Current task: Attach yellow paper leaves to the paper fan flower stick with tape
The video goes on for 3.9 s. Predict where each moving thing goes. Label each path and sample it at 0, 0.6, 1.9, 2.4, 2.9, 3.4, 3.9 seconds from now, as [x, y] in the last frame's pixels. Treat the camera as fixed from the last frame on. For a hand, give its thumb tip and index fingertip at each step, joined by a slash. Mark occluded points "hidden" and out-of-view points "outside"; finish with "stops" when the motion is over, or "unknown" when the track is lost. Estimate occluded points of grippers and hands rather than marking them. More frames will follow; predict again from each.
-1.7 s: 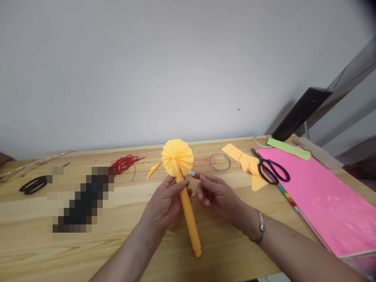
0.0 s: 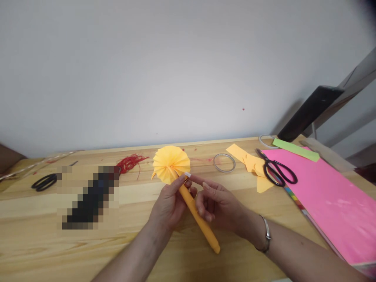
yellow paper fan flower on a stick: [184, 193] [183, 193] [183, 196] [185, 196] [200, 183] [201, 181] [200, 179]
folded yellow paper leaf: [153, 175] [153, 175] [153, 175] [153, 175] [153, 175] [159, 168] [190, 182]
small white piece of tape: [187, 175] [188, 176] hidden [195, 176] [205, 160] [203, 162] [204, 165]
left hand: [185, 176]/[186, 177] [185, 177]/[185, 179] [187, 180]/[186, 183] [185, 177]/[185, 176] [158, 165]/[160, 161] [158, 171]/[157, 172] [190, 180]/[190, 182]
right hand: [203, 184]/[188, 178] [202, 187]/[186, 179] [219, 163]/[198, 176] [191, 219]/[194, 221] [204, 194]/[209, 199] [208, 190]/[217, 195] [205, 175]/[201, 178]

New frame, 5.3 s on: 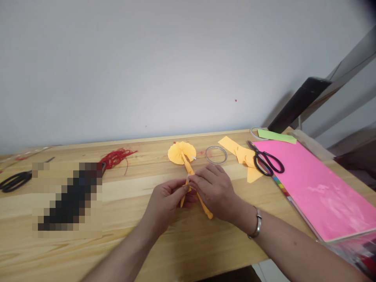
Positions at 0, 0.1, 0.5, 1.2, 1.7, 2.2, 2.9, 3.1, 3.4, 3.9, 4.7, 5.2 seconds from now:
right hand: [194, 181]/[190, 181] [194, 182]/[191, 182] [194, 184]/[191, 184] [192, 184]/[191, 184] [192, 187]/[192, 187] [192, 187]/[194, 190] [194, 182]/[195, 187] [194, 182]/[194, 186] [194, 180]/[193, 184] [193, 182]/[191, 185] [193, 186]/[197, 190] [194, 179]/[194, 183]

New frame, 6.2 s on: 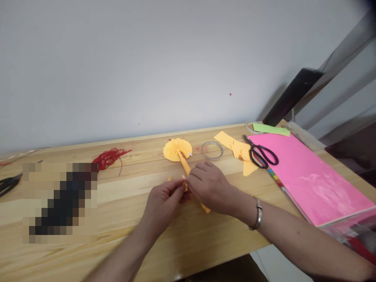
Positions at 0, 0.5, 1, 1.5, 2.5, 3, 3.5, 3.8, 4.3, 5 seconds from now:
left hand: [187, 185]/[193, 184] [188, 185]/[194, 186] [188, 185]/[192, 182] [187, 187]/[194, 183] [189, 187]/[194, 185] [187, 188]/[193, 184] [187, 191]/[192, 197] [186, 190]/[193, 192] [188, 188]/[195, 186] [188, 187]/[193, 183]
right hand: [188, 182]/[193, 187] [189, 179]/[192, 185] [191, 179]/[188, 181] [192, 183]/[191, 187] [194, 182]/[196, 188] [192, 182]/[192, 185] [194, 185]/[198, 193] [192, 184]/[197, 190] [195, 181]/[198, 188] [195, 179]/[192, 184]

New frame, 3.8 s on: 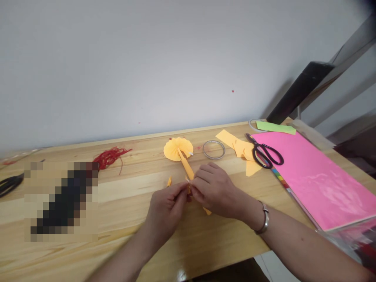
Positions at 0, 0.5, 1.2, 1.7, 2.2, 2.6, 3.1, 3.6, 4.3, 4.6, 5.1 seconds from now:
folded yellow paper leaf: [188, 183] [189, 189] [186, 190] [187, 185] [188, 181] [189, 183] [189, 186] [190, 192] [184, 194] [185, 193] [186, 182]
left hand: [186, 190]/[194, 192] [189, 189]/[195, 187] [189, 188]/[194, 184] [188, 188]/[194, 187] [187, 191]/[193, 197] [187, 190]/[194, 194] [187, 190]/[194, 188] stops
right hand: [193, 185]/[198, 190] [196, 182]/[199, 189] [195, 179]/[193, 185] [194, 184]/[194, 188] [192, 188]/[199, 194] [194, 186]/[199, 191] [194, 184]/[198, 188] [197, 187]/[194, 189] [191, 185]/[189, 183] [191, 185]/[190, 187] [192, 187]/[193, 190]

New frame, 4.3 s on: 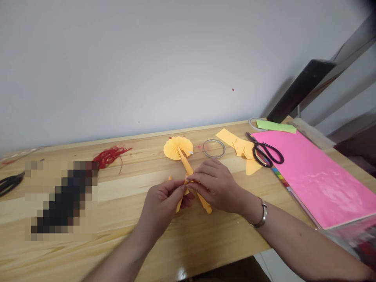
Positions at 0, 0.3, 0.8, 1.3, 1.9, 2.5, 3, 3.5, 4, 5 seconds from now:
folded yellow paper leaf: [184, 193] [185, 192] [186, 180] [186, 182] [188, 189] [186, 191] [185, 193] [183, 193] [184, 193] [186, 195]
right hand: [191, 184]/[189, 182] [191, 184]/[191, 186] [192, 186]/[193, 189] [193, 185]/[194, 188] [194, 179]/[194, 183] [195, 178]/[193, 180] [199, 173]/[196, 176] [201, 164]/[202, 171] [194, 178]/[193, 181] [190, 178]/[192, 181]

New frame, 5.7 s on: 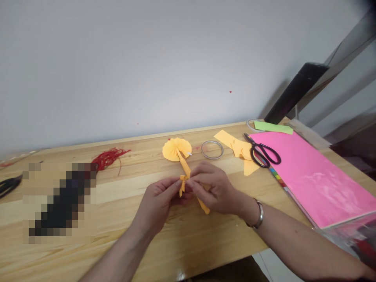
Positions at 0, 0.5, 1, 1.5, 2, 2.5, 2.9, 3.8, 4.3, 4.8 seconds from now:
folded yellow paper leaf: [183, 186] [183, 189] [185, 183] [175, 219] hidden hidden hidden hidden hidden hidden
flat yellow paper scrap: [240, 148] [240, 148] [240, 148] [240, 148] [240, 148] [240, 148] [240, 148] [240, 148] [239, 147] [222, 140]
left hand: [185, 181]/[190, 181] [185, 183]/[188, 181] [182, 184]/[186, 179] [154, 171]/[158, 164] [158, 172]/[162, 166] [161, 172]/[164, 167] [161, 173]/[165, 167] [155, 170]/[159, 164] [166, 173]/[171, 168] [171, 176]/[174, 166]
right hand: [191, 183]/[189, 189] [184, 194]/[181, 182] [191, 189]/[196, 194] [187, 217]/[186, 214] [243, 125]/[238, 128] [243, 147]/[237, 140] [244, 136]/[239, 136] [239, 134]/[237, 137] [241, 143]/[237, 142] [229, 131]/[232, 133]

